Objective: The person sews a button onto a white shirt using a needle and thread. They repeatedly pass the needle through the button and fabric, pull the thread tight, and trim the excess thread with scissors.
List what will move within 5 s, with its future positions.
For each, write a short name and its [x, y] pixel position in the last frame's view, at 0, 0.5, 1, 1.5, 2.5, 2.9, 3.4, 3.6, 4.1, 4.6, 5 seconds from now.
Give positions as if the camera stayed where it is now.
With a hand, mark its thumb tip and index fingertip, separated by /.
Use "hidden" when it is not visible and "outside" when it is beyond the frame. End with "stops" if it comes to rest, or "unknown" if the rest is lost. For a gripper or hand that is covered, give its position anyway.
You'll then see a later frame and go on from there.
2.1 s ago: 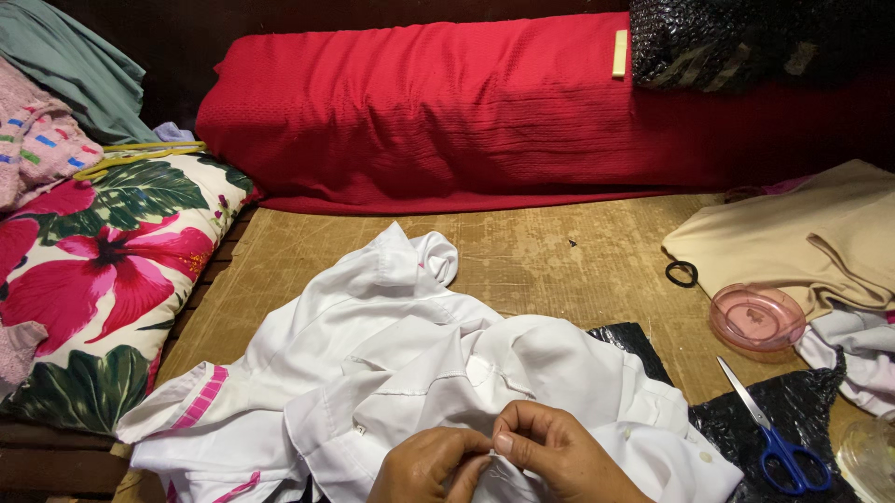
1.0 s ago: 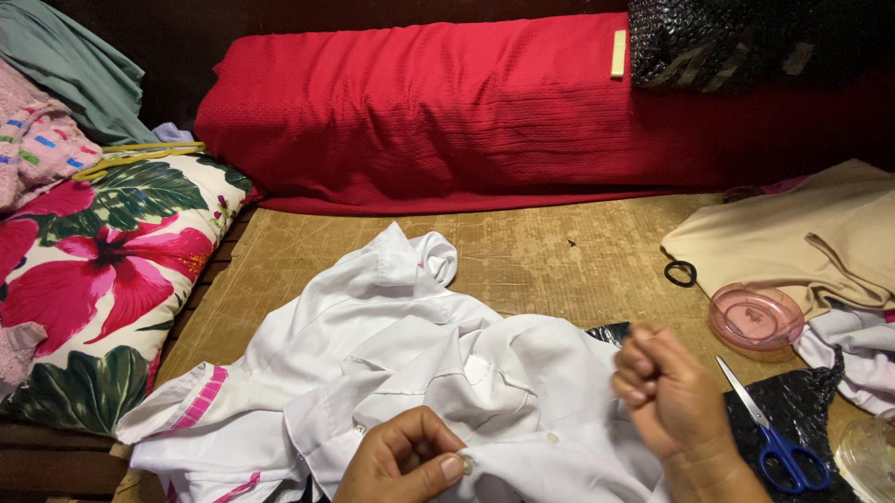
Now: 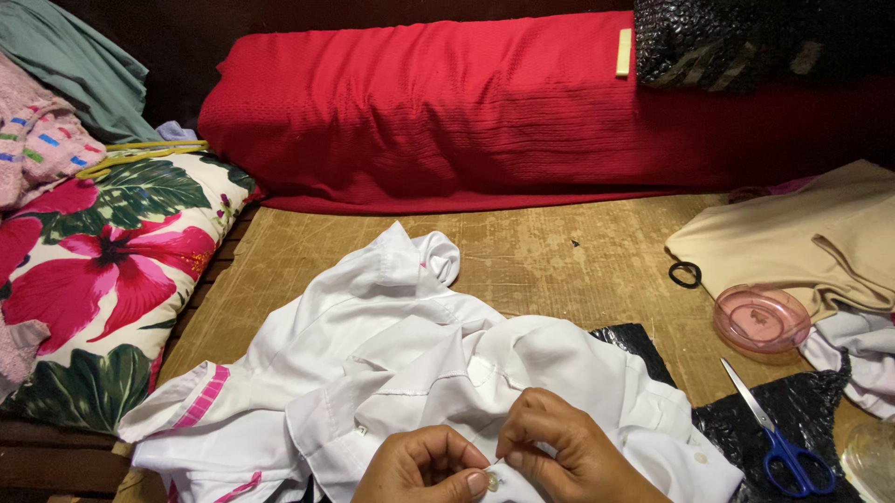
sewing needle with thread: [496, 462] hidden hidden hidden hidden hidden hidden hidden hidden [484, 446] [487, 454]
small pearly button: [492, 481] [485, 475] [485, 474] [489, 474] hidden hidden [459, 446] [456, 443] [447, 437] [479, 450] [479, 450]
left hand: [478, 475]/[478, 471] [476, 471]/[475, 468] [476, 471]/[476, 468] [480, 471]/[477, 470] [477, 469]/[476, 468] [475, 471]/[474, 471] [453, 446]/[450, 442] [429, 430]/[424, 427] [440, 434]/[435, 430] [473, 448]/[469, 445] [470, 450]/[467, 444]
right hand: [506, 460]/[513, 460] [509, 466]/[515, 465] [508, 467]/[515, 464] [501, 467]/[500, 460] [494, 487]/[495, 469] [490, 491]/[491, 476] [562, 416]/[559, 418] [660, 362]/[649, 367] [570, 400]/[566, 391] [501, 460]/[501, 451] [499, 472]/[505, 463]

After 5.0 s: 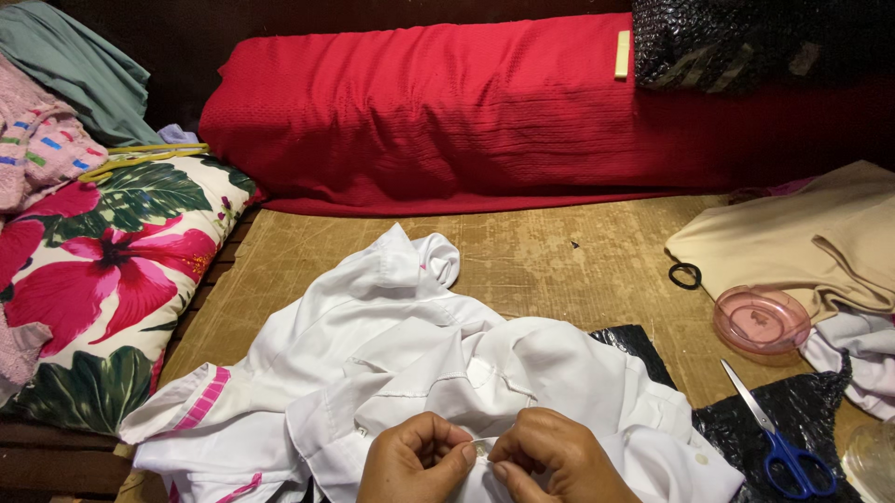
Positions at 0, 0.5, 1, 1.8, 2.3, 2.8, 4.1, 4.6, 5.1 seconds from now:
sewing needle with thread: [488, 454] [490, 455] [491, 457] hidden hidden [507, 467] hidden [499, 448] [491, 465]
small pearly button: [480, 450] [479, 451] [479, 451] hidden hidden hidden hidden [479, 460] [484, 475]
left hand: [471, 450]/[468, 444] [470, 451]/[469, 445] [471, 451]/[469, 446] [474, 455]/[473, 444] [473, 462]/[474, 453] [493, 481]/[488, 469] [458, 453]/[462, 447] [475, 464]/[471, 471] [479, 475]/[473, 480]
right hand: [500, 472]/[506, 463] [504, 467]/[511, 460] [504, 469]/[509, 462] [494, 463]/[502, 453] [492, 464]/[508, 453] [506, 451]/[510, 458] [663, 339]/[656, 333] [512, 450]/[514, 442] [511, 460]/[508, 461]

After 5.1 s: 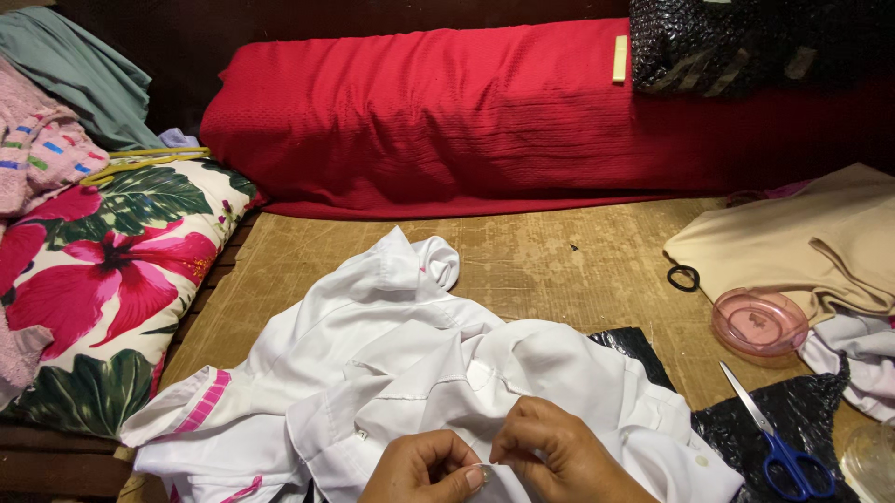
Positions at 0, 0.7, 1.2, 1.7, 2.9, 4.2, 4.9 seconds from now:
small pearly button: [484, 474] hidden hidden hidden [484, 475] [484, 466] [471, 453]
left hand: [479, 474]/[473, 479] [479, 475]/[473, 479] [479, 475]/[473, 480] [478, 474]/[471, 478] [481, 475]/[475, 478] [478, 466]/[472, 472] [467, 452]/[460, 461]
right hand: [511, 459]/[507, 459] [514, 463]/[509, 464] [512, 466]/[508, 465] [507, 470]/[508, 464] [504, 470]/[507, 465] [500, 457]/[495, 450] [536, 425]/[532, 427]

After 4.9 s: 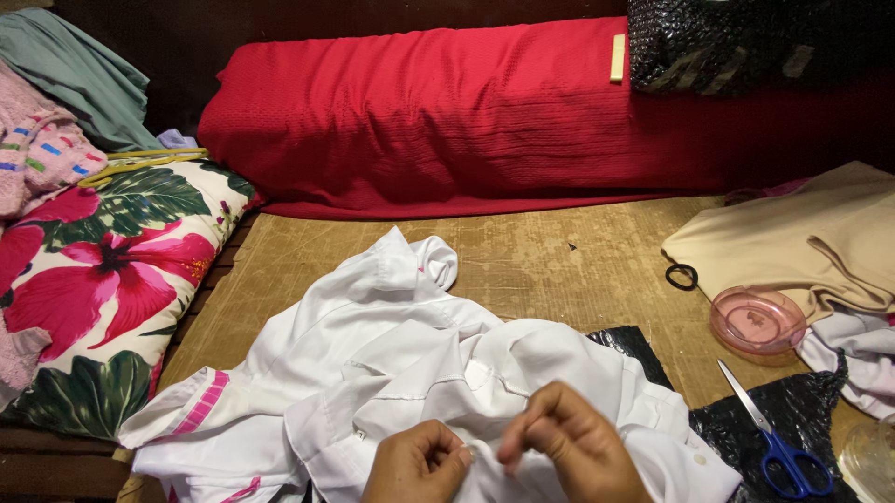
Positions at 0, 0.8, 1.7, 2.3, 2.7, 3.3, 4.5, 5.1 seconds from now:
small pearly button: [470, 454] [444, 435] hidden hidden hidden hidden [479, 455] [478, 454]
left hand: [466, 453]/[459, 462] [438, 435]/[433, 439] [477, 460]/[471, 466] [478, 461]/[472, 467] [480, 461]/[474, 467] [479, 464]/[474, 468] [477, 455]/[472, 462] [475, 454]/[472, 460]
right hand: [534, 425]/[531, 428] [600, 377]/[593, 370] [497, 459]/[495, 454] [496, 461]/[496, 452] [496, 463]/[496, 452] [496, 464]/[495, 455] [514, 463]/[514, 460] [510, 461]/[511, 458]

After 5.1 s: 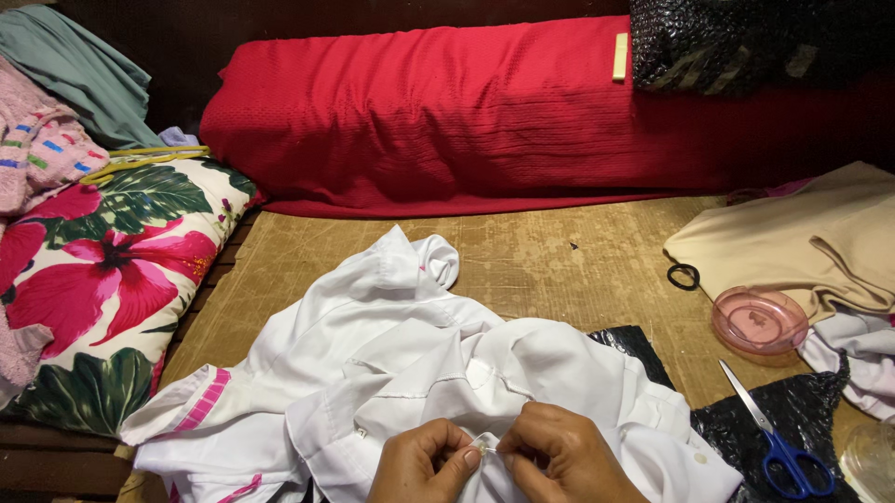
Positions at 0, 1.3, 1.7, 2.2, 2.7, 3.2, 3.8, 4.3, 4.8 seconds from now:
sewing needle with thread: [492, 450] [484, 448] [497, 443] [505, 466] [615, 333] hidden hidden hidden hidden
small pearly button: [480, 451] hidden hidden hidden hidden [493, 474] stops
left hand: [476, 451]/[473, 458] [476, 455]/[466, 454] [485, 460]/[478, 458] [503, 475]/[490, 470] [484, 486]/[470, 485] [484, 475]/[475, 478] [486, 468]/[476, 474] stops
right hand: [512, 459]/[512, 455] [501, 456]/[504, 452] [511, 430]/[510, 429] [506, 440]/[509, 448] [634, 342]/[627, 341] [563, 389]/[556, 380] [501, 456]/[506, 453] stops

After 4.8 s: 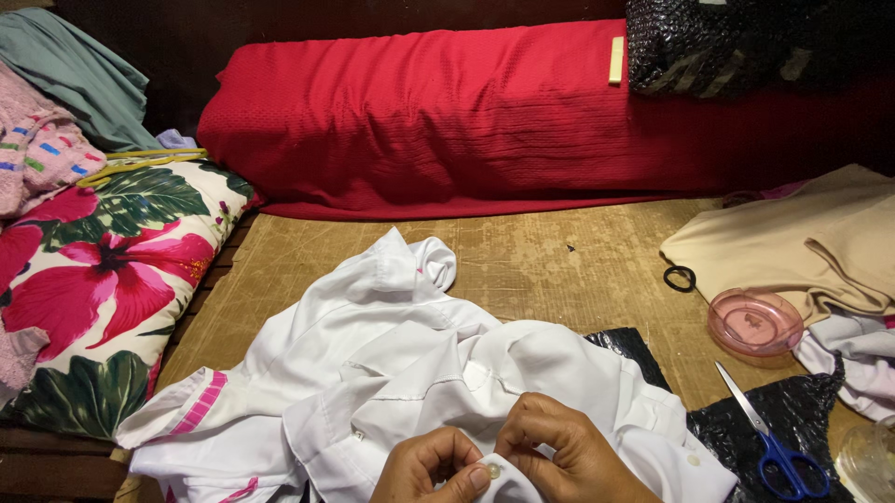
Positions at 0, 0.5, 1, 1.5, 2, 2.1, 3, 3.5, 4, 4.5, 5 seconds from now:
small pearly button: [494, 471] [492, 471] [492, 470] [492, 471] [494, 475] [493, 475] [495, 475] [482, 461] [470, 448] [460, 437] [451, 431]
left hand: [485, 469]/[476, 478] [485, 468]/[477, 477] [484, 468]/[476, 476] [485, 467]/[478, 476] [484, 470]/[479, 477] [482, 471]/[479, 477] [483, 474]/[483, 478] [484, 470]/[478, 476] [485, 474]/[482, 476] [453, 442]/[444, 451] [445, 434]/[439, 439]
right hand: [505, 464]/[510, 459] [507, 464]/[509, 460] [505, 464]/[508, 460] [505, 465]/[508, 460] [509, 468]/[512, 465] [510, 469]/[513, 466] [504, 471]/[505, 462] [492, 486]/[497, 472] [493, 481]/[512, 472] [610, 387]/[602, 392] [665, 355]/[650, 349]

